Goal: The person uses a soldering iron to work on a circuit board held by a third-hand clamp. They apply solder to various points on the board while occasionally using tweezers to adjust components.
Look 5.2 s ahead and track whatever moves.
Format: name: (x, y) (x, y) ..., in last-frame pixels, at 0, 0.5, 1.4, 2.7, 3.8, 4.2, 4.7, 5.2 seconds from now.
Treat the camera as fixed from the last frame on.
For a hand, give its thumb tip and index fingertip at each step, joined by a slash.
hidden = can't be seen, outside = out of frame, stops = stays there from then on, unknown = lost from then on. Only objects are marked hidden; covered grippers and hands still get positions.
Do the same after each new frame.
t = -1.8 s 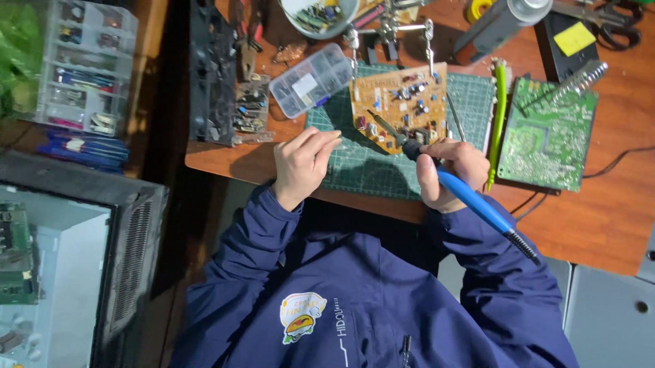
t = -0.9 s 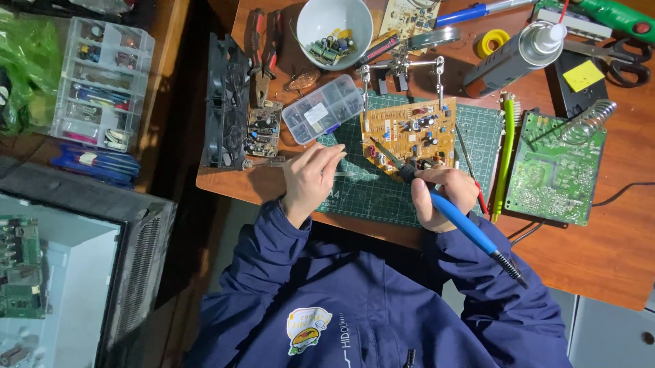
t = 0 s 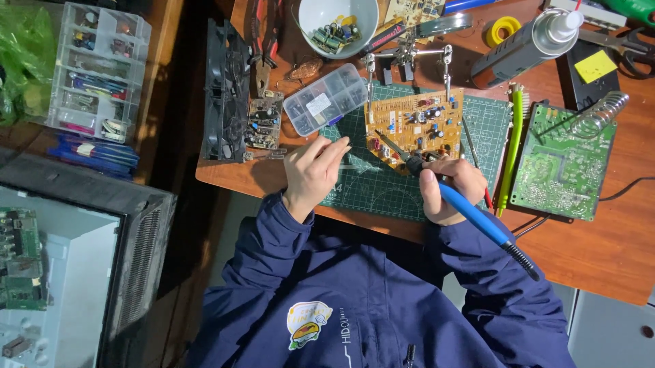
blue soldering iron: (456, 199) (459, 200) (459, 195) (462, 190) (466, 172) stops
right hand: (427, 167)/(426, 166) (427, 166)/(427, 168) (424, 160)/(423, 162) (428, 157)/(426, 159) (432, 143)/(430, 151) stops

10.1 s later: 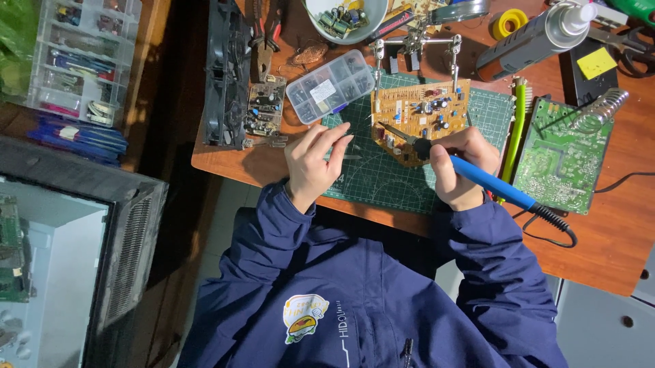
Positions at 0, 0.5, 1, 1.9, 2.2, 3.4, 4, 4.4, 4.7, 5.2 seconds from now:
blue soldering iron: (472, 173) (466, 173) (468, 174) (465, 175) (467, 176) (464, 174) (473, 175) (478, 181) (481, 187) (501, 203)
black tweezers: (349, 131) (350, 132) (350, 131) (349, 131) (350, 131) (350, 131) (342, 138) (337, 142) (338, 127) (370, 156)
left hand: (349, 137)/(349, 127) (350, 137)/(351, 128) (350, 137)/(350, 128) (350, 137)/(350, 128) (350, 137)/(350, 128) (349, 137)/(350, 128) (351, 138)/(349, 128) (348, 140)/(340, 140) (336, 133)/(334, 126) (363, 159)/(366, 155)
right hand: (437, 139)/(434, 145) (433, 140)/(430, 144) (434, 141)/(432, 144) (434, 143)/(431, 147) (436, 144)/(434, 149) (433, 142)/(431, 147) (443, 142)/(440, 146) (446, 149)/(444, 154) (444, 157)/(443, 164) (473, 175)/(473, 179)

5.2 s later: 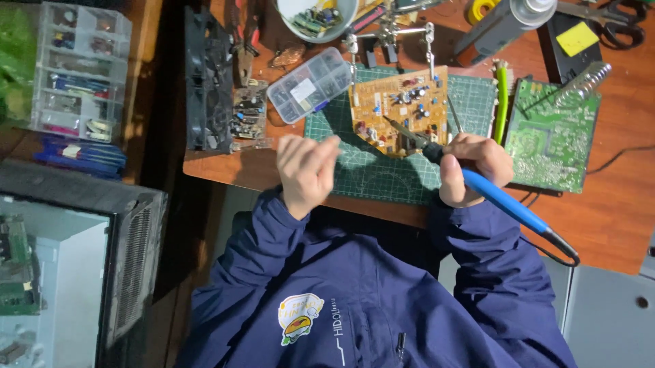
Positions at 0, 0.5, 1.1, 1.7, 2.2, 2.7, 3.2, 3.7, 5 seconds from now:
blue soldering iron: (479, 183) (481, 220) (483, 213) (480, 208) (480, 205) (480, 197) (454, 157) (445, 152) (446, 162)
black tweezers: (350, 149) (380, 172) (378, 165) (380, 164) (380, 166) (368, 164) (328, 131) stops
left hand: (341, 152)/(343, 147) (369, 175)/(377, 172) (365, 173)/(376, 172) (366, 172)/(378, 167) (365, 174)/(376, 171) (354, 169)/(357, 171) (327, 133)/(330, 131) stops
right hand: (448, 158)/(451, 162) (454, 196)/(450, 195) (450, 186)/(446, 185) (447, 182)/(443, 179) (448, 180)/(446, 176) (453, 168)/(451, 166) (423, 133)/(422, 132) (408, 128)/(419, 118) (404, 141)/(410, 136)

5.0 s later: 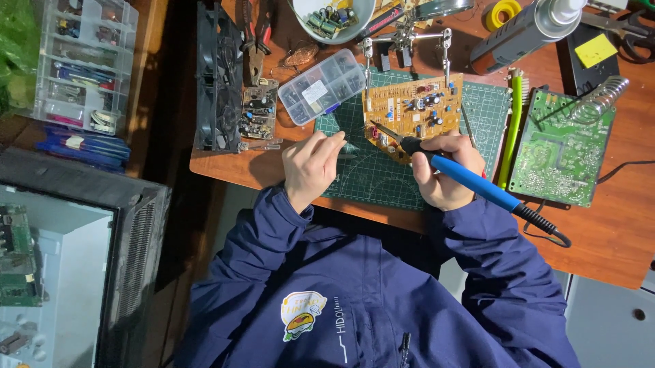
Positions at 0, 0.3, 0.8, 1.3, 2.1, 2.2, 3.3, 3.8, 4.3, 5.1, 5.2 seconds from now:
right hand: (420, 150)/(425, 146) (419, 149)/(424, 144) (418, 146)/(421, 142) (416, 146)/(420, 142) (413, 146)/(417, 144) (413, 148)/(418, 146) (409, 147)/(412, 145) stops

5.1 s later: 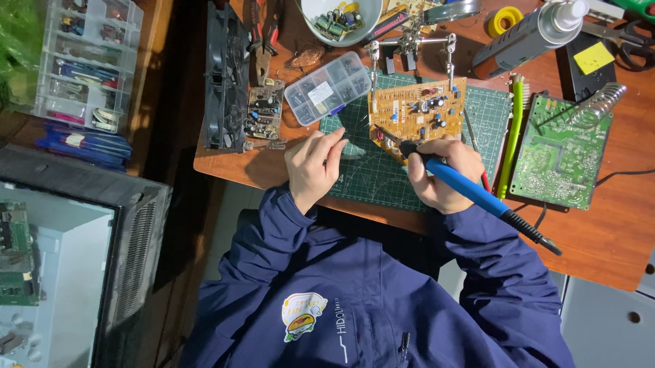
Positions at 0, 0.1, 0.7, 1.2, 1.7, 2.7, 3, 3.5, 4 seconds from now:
blue soldering iron: (462, 184) (461, 184) (461, 184) (511, 201) (527, 235) (528, 225) (528, 225) (522, 204) (480, 183)
black tweezers: (347, 135) (347, 135) (347, 135) (361, 151) (399, 188) (420, 190) (419, 188) (390, 162) (357, 132)
left hand: (344, 140)/(346, 131) (344, 140)/(346, 131) (345, 140)/(346, 131) (359, 159)/(361, 151) (393, 194)/(395, 187) (404, 192)/(415, 191) (408, 191)/(416, 190) (365, 154)/(370, 149) (355, 136)/(355, 131)
right hand: (415, 152)/(417, 148) (413, 151)/(416, 148) (418, 150)/(420, 147) (468, 177)/(472, 170) (481, 202)/(483, 197) (479, 195)/(482, 190) (481, 195)/(485, 190) (489, 178)/(496, 171) (445, 156)/(449, 150)

